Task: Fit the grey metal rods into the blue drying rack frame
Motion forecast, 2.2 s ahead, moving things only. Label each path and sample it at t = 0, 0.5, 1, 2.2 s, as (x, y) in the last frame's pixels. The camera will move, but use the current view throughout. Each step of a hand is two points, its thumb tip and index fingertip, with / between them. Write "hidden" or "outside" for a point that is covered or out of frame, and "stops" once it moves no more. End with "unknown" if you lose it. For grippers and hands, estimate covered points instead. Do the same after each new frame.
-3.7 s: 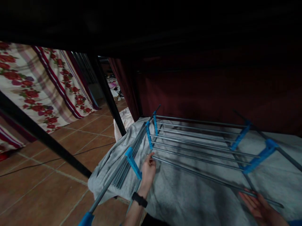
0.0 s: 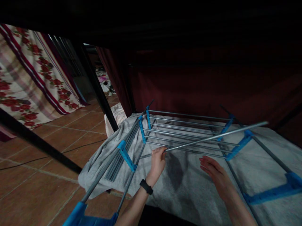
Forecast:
grey metal rod: (196, 142) (186, 158) (186, 164) (184, 166)
left hand: (162, 155)/(168, 151) (160, 160)/(167, 156) (163, 161)/(168, 158) (149, 164)/(154, 161)
right hand: (204, 162)/(203, 159) (215, 163)/(216, 163) (224, 175)/(226, 174) (228, 172)/(233, 178)

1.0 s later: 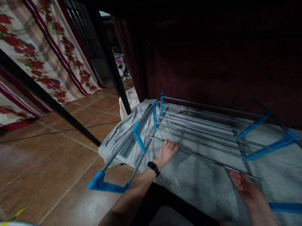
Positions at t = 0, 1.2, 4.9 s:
left hand: (173, 149)/(178, 146) (158, 149)/(163, 146) (167, 143)/(166, 147)
right hand: (238, 173)/(240, 172) (246, 172)/(249, 179) unknown

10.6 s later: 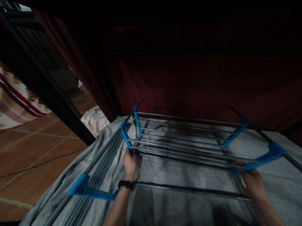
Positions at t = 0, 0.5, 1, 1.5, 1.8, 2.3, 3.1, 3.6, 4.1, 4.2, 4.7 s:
grey metal rod: (185, 190) (185, 190) (185, 190) (185, 191) (190, 197) (183, 196) (186, 201) (180, 193) (189, 196) (188, 197) (190, 204)
left hand: (134, 150)/(134, 148) (135, 148)/(136, 146) (143, 172)/(147, 159) (152, 188)/(161, 179) (155, 189)/(162, 182) (150, 187)/(157, 180) (145, 184)/(153, 176) (134, 175)/(138, 169) (138, 179)/(141, 176) (138, 184)/(142, 181) (142, 190)/(145, 186)

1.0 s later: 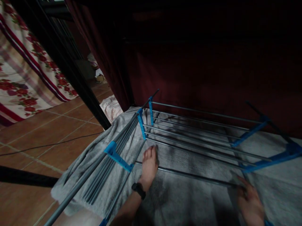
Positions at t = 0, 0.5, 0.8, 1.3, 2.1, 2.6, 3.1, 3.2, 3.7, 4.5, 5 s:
grey metal rod: (185, 175) (191, 180) (196, 186) (189, 183) (191, 188) (186, 179) (194, 183) (193, 184) (194, 190) (198, 181) (196, 179)
left hand: (151, 159)/(156, 148) (158, 173)/(167, 167) (161, 175)/(168, 170) (157, 172)/(164, 167) (152, 168)/(160, 163) (143, 159)/(147, 155) (146, 164)/(149, 162) (147, 168)/(150, 166) (149, 173)/(152, 170) (157, 164)/(153, 166) (158, 164)/(157, 161)
right hand: (235, 191)/(233, 180) (238, 194)/(231, 185) (244, 204)/(241, 196) (242, 201)/(261, 199) (245, 210)/(253, 213) (245, 205)/(253, 210) (250, 196)/(259, 204) (249, 196)/(257, 203) (244, 200)/(248, 203) (237, 193)/(239, 194) (235, 196)/(234, 192)

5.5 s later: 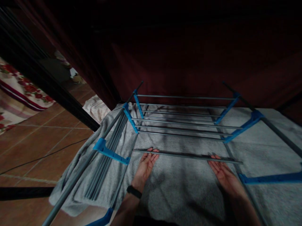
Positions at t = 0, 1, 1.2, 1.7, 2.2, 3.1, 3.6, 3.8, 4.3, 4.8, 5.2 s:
grey metal rod: (184, 155) (185, 156) (185, 156) (184, 155) (179, 154) (176, 153) stops

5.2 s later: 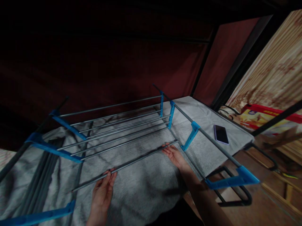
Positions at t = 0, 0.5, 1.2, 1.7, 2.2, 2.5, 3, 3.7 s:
grey metal rod: (134, 161) (135, 161) (139, 162) (144, 166) stops
left hand: (110, 172)/(107, 175) (110, 173)/(105, 177) (111, 178)/(105, 180) (112, 180)/(110, 184) (113, 178)/(108, 184) (114, 177)/(108, 185) (112, 177)/(109, 183) (112, 179)/(109, 183)

